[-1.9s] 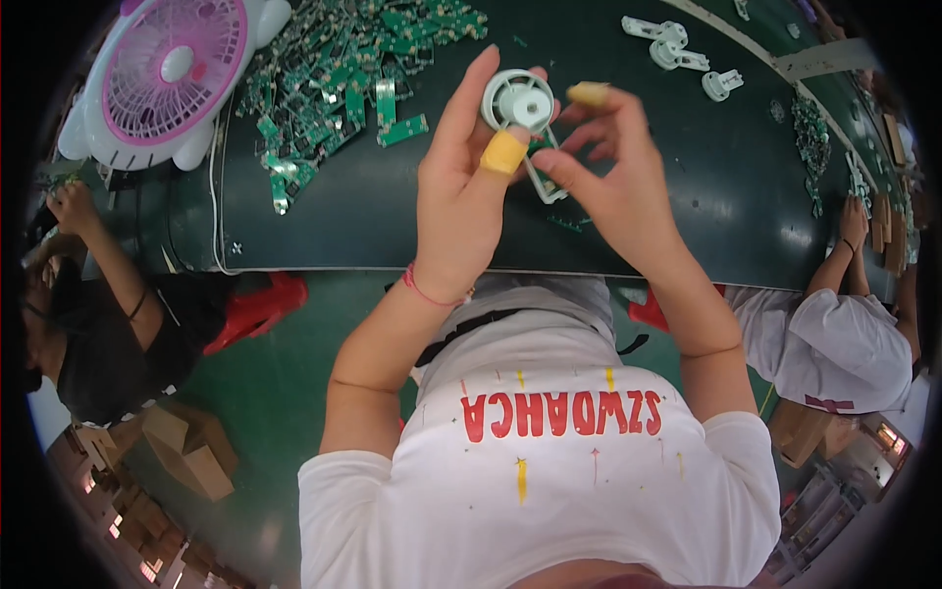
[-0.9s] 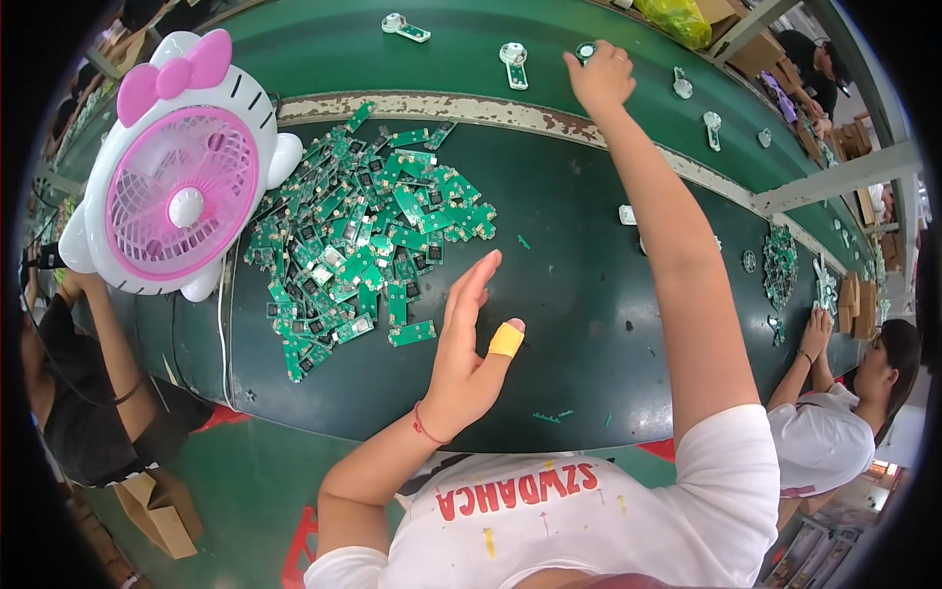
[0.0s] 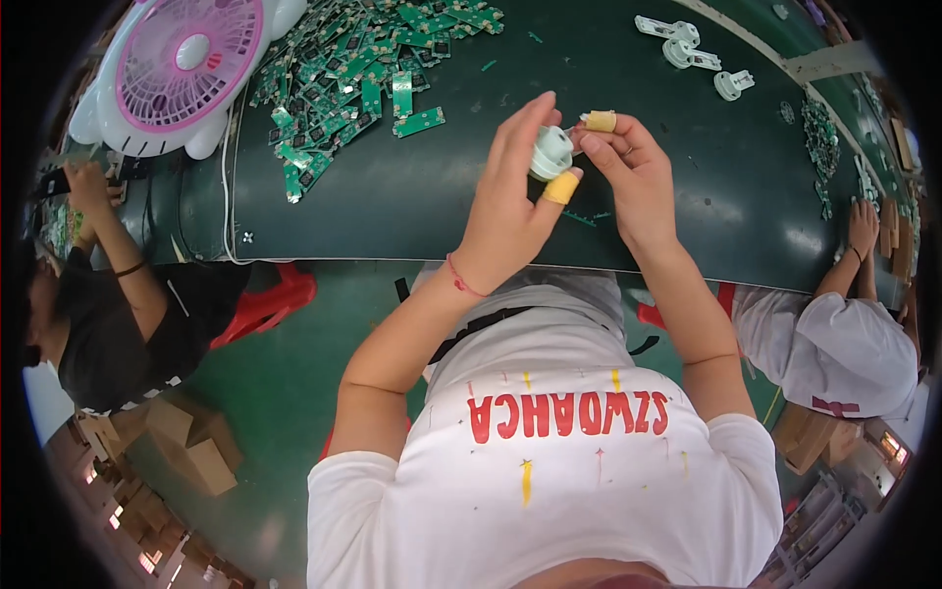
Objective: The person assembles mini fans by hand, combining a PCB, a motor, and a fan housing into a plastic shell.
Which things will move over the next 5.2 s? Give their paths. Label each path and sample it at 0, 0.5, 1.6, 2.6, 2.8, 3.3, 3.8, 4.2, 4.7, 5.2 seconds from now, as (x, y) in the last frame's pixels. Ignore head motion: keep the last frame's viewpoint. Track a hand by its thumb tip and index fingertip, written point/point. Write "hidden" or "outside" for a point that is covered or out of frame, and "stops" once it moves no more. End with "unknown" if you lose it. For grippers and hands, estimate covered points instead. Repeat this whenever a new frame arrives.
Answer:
white fan housing with motor: (551, 153) (550, 179) (584, 253) (588, 260) (578, 235) (529, 117) (517, 127) (535, 117) (532, 106) (533, 106)
small green circuit board: (419, 122) (419, 122) (550, 168) hidden hidden (561, 122) (573, 122) (556, 152) (546, 146) (545, 151)
left hand: (569, 174)/(550, 100) (563, 206)/(546, 115) (555, 186)/(571, 158) (543, 174)/(617, 136) (536, 156)/(603, 105) (506, 115)/(513, 77) (529, 129)/(492, 54) (533, 118)/(512, 40) (522, 99)/(499, 31) (525, 110)/(509, 39)
right hand: (586, 144)/(581, 122) (566, 149)/(558, 132) (567, 203)/(564, 192) (585, 176)/(575, 179) (576, 149)/(567, 149) (567, 132)/(576, 119) (589, 138)/(589, 98) (565, 157)/(560, 112) (553, 145)/(570, 97) (542, 158)/(556, 111)

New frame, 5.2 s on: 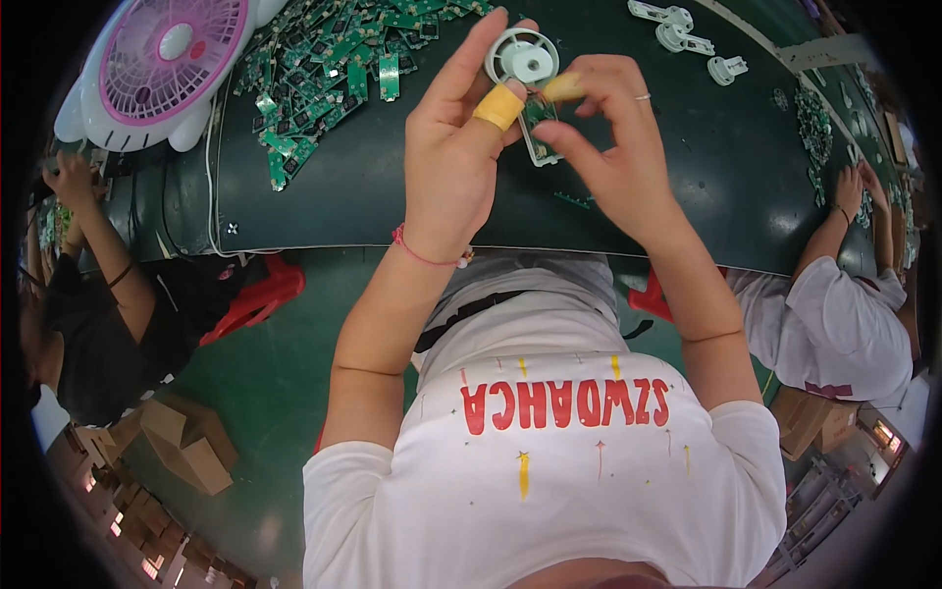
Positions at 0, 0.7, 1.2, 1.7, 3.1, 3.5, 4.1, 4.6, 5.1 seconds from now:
white fan housing with motor: (528, 82) outside outside hidden hidden hidden hidden hidden hidden
white fan housing with motor: (662, 15) (662, 15) (662, 15) (625, 9) (515, 156) (517, 151) (527, 164) (590, 186) (618, 196)
small green circuit board: (540, 130) outside outside hidden hidden hidden hidden hidden hidden
small green circuit board: (389, 77) (389, 77) (389, 77) (389, 77) (389, 77) (389, 77) (469, 86) (569, 112) (583, 116)
left hand: (519, 89)/(501, 17) (518, 68)/(433, 6) (534, 91)/(506, 24) (544, 125)/(563, 92) (493, 170)/(516, 113) (493, 165)/(521, 110) (390, 83)/(387, 49) (538, 128)/(581, 92) (530, 130)/(585, 83)
right hand: (535, 140)/(550, 91) outside outside (632, 17)/(630, 3) (545, 174)/(531, 155) (539, 173)/(531, 152) (544, 152)/(539, 143) (584, 128)/(575, 145) (591, 119)/(584, 152)

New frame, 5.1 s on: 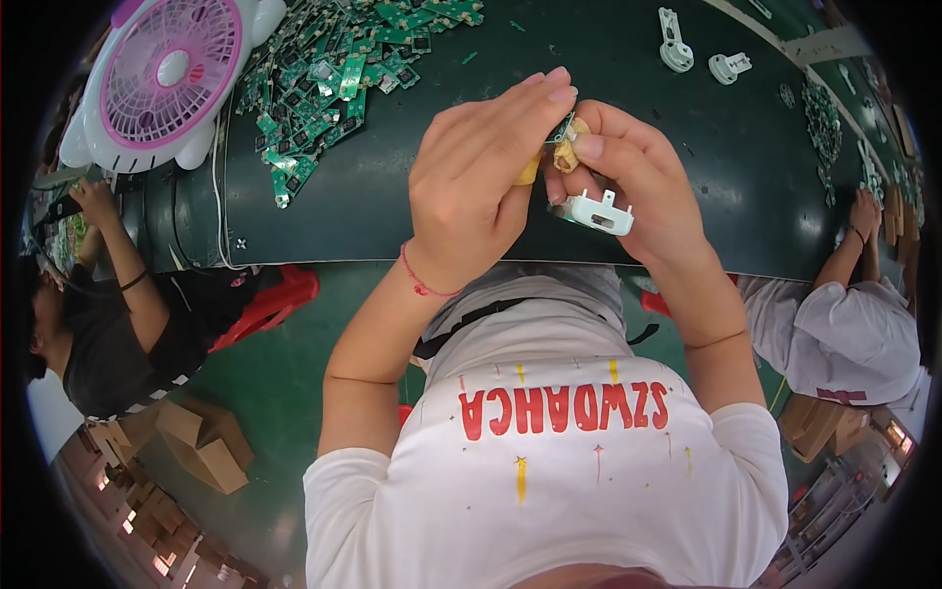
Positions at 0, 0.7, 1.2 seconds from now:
white fan housing with motor: (595, 212) (528, 197) (525, 139)
small green circuit board: (561, 130) (521, 143) (567, 90)
left hand: (513, 145)/(563, 94) (526, 127)/(582, 147) (538, 139)/(508, 58)
right hand: (571, 132)/(567, 164) (547, 163)/(548, 154) (604, 104)/(581, 73)

